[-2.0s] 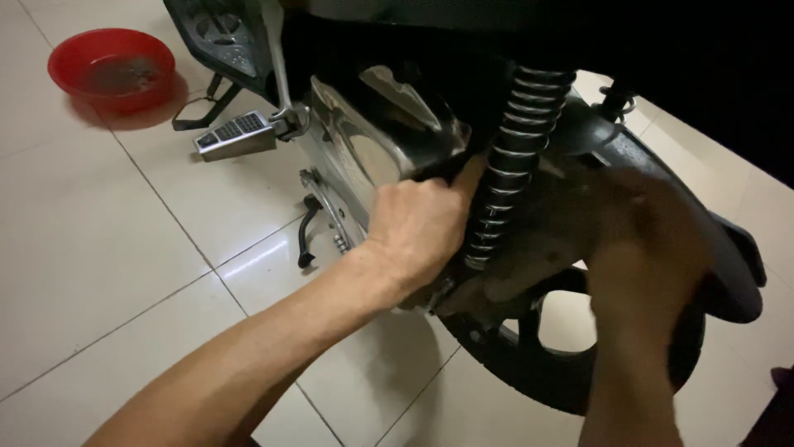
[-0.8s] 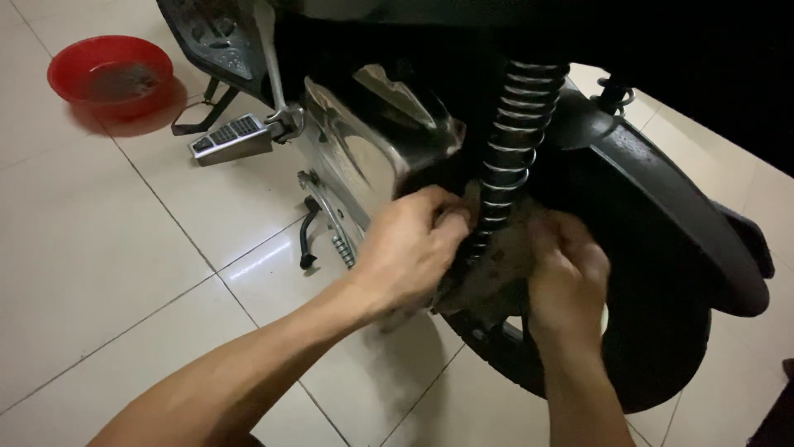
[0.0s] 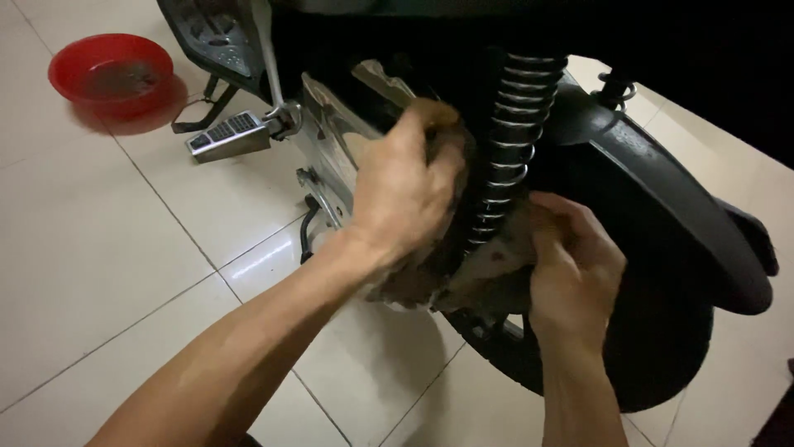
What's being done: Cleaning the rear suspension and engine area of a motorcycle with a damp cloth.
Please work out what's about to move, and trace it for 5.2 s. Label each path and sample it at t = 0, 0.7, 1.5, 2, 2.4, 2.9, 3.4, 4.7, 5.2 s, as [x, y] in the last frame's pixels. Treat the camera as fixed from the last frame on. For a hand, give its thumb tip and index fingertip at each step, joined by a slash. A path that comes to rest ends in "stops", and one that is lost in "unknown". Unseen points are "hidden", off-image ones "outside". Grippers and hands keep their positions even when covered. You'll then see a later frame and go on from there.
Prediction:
grey-brown cleaning cloth: [474, 255] [463, 235] [465, 261] [456, 230] [465, 247] [462, 236] [452, 261] [474, 269] [483, 282]
left hand: [455, 141]/[455, 116] [432, 175]/[413, 190] [464, 226]/[485, 206] [433, 145]/[440, 128] [463, 181]/[467, 160] [442, 177]/[453, 161] [416, 223]/[427, 203] [437, 241]/[449, 219] [473, 261]/[469, 233]
right hand: [548, 217]/[543, 192] [551, 225]/[548, 204] [524, 211]/[523, 206] [555, 180]/[543, 214] [538, 241]/[534, 233] [550, 211]/[547, 185] [533, 258]/[532, 262] [527, 243]/[537, 238] [510, 199]/[495, 191]

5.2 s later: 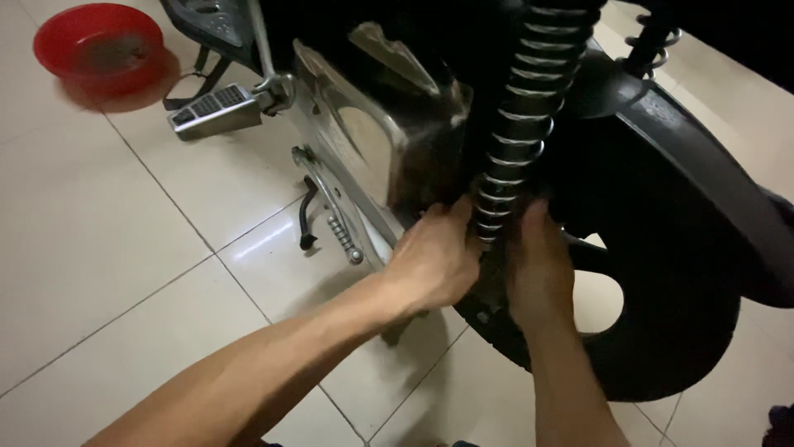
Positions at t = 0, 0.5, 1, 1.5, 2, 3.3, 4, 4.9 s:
grey-brown cleaning cloth: [489, 267] [490, 256] [483, 258] [479, 266] [484, 262] [427, 263] [453, 272] [470, 264]
left hand: [479, 245]/[474, 214] [473, 242]/[482, 222] [459, 217]/[455, 191] [441, 241]/[444, 229] [476, 270]/[485, 271] [376, 248]/[383, 225] [414, 252]/[420, 255] [447, 249]/[433, 239]
right hand: [521, 177]/[503, 169] [532, 219]/[511, 210] [515, 199]/[517, 201] [524, 210]/[533, 213] [510, 278]/[504, 269] [516, 204]/[515, 201] [530, 239]/[541, 233] [497, 262]/[526, 242]

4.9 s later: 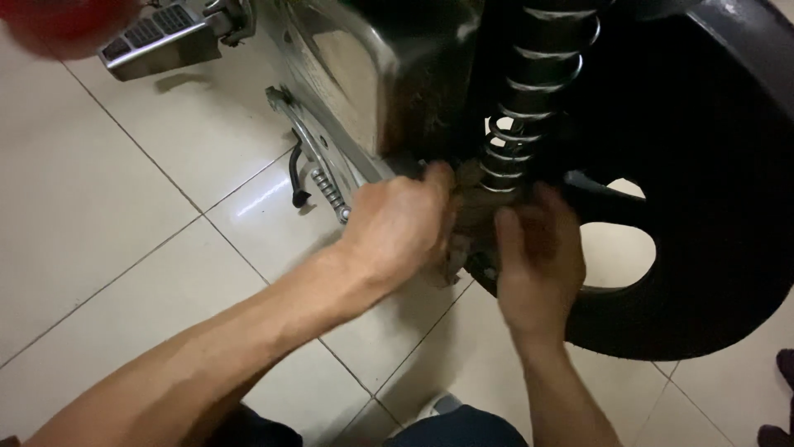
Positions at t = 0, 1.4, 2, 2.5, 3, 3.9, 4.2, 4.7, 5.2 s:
grey-brown cleaning cloth: [478, 217] [443, 228] [379, 262] [228, 257] [165, 227] [492, 194] [518, 197] [505, 186] [515, 187]
left hand: [450, 201]/[434, 190] [404, 247]/[387, 284] [301, 313]/[325, 299] unknown
right hand: [509, 214]/[544, 190] [502, 224]/[527, 201] [450, 239]/[432, 193] [302, 210]/[298, 206] [302, 243]/[313, 216] [589, 125]/[580, 137] [614, 120]/[606, 101] [591, 126]/[589, 93] [579, 140]/[573, 84]

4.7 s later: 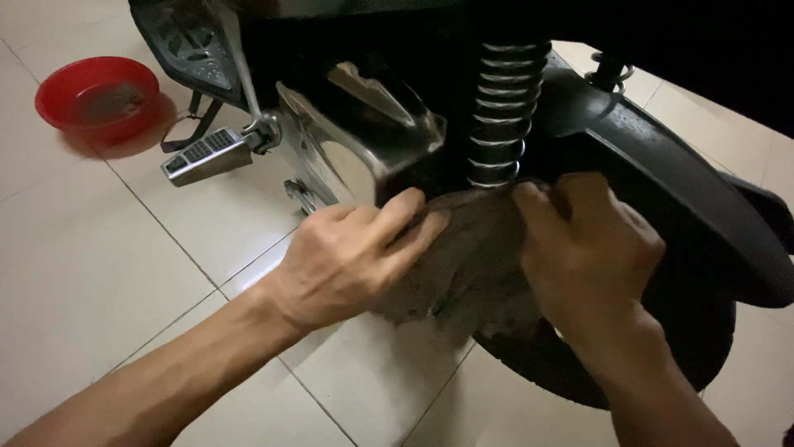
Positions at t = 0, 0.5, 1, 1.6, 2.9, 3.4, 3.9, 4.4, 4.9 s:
grey-brown cleaning cloth: [471, 261] [485, 259] [477, 266] [474, 276] [489, 246] [489, 245] [484, 244] [475, 265] [468, 258]
left hand: [406, 228]/[440, 216] [435, 230]/[445, 199] [440, 228]/[468, 195] [442, 225]/[471, 194] [448, 229]/[458, 179] [456, 228]/[469, 183] [438, 249]/[470, 189] [420, 264]/[449, 202] [430, 224]/[449, 192]
right hand: [536, 210]/[528, 188] [527, 221]/[517, 180] [517, 232]/[514, 189] [517, 243]/[517, 186] [523, 217]/[524, 149] [529, 204]/[525, 135] [534, 215]/[540, 149] [522, 246]/[528, 184] [512, 247]/[518, 194]

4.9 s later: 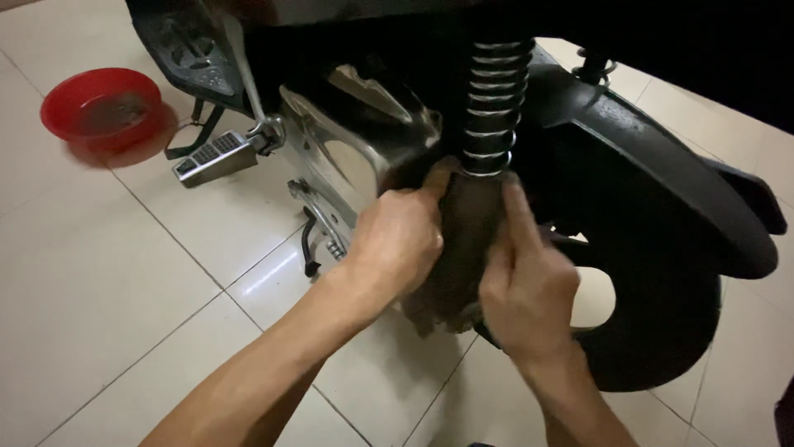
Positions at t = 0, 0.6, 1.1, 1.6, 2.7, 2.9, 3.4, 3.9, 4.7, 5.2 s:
grey-brown cleaning cloth: [465, 248] [482, 226] [474, 227] [477, 229] [483, 219] [485, 206] [490, 208] [483, 217] [485, 210] [484, 208]
left hand: [428, 218]/[445, 187] [423, 192]/[450, 141] [442, 177]/[451, 158] [448, 183]/[461, 158] [422, 218]/[443, 147] [430, 176]/[456, 135] [454, 171]/[450, 173] [436, 166]/[456, 142] [446, 127]/[452, 129] [446, 131]/[457, 129]
right hand: [506, 236]/[510, 186] [553, 212]/[537, 172] [525, 177]/[509, 136] [525, 169]/[509, 136] [552, 176]/[553, 123] [556, 150]/[537, 117] [547, 150]/[529, 127] [536, 176]/[513, 112] [564, 147]/[531, 115] [557, 133]/[535, 125]

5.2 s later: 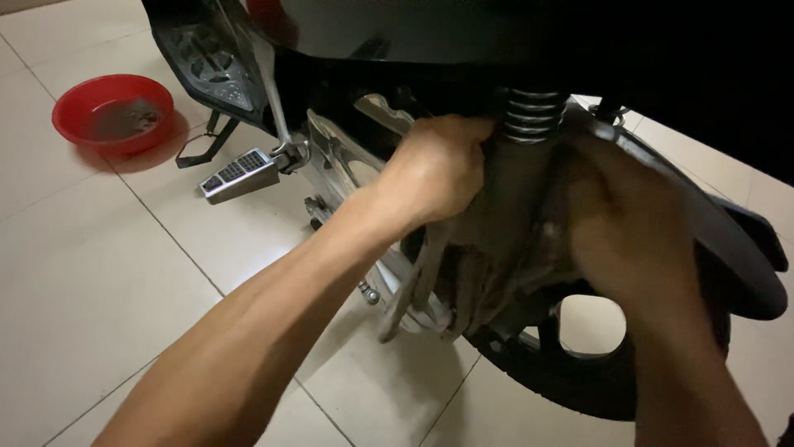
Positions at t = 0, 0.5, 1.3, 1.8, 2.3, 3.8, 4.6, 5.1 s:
grey-brown cleaning cloth: [506, 236] [515, 230] [520, 265] [524, 263] [500, 247] [496, 253] [508, 299] [509, 322]
left hand: [470, 160]/[481, 158] [472, 173]/[476, 169] [481, 283]/[511, 269] [498, 277]/[515, 257] [491, 256]/[493, 222] [473, 253]/[486, 224] [502, 326]/[478, 283] [497, 328]/[497, 294]
right hand: [584, 171]/[560, 160] [584, 170]/[574, 162] [541, 280]/[560, 239] [539, 270]/[542, 265] [520, 245]/[541, 220] [489, 276]/[520, 235] [522, 325]/[547, 293] [511, 331]/[512, 311]

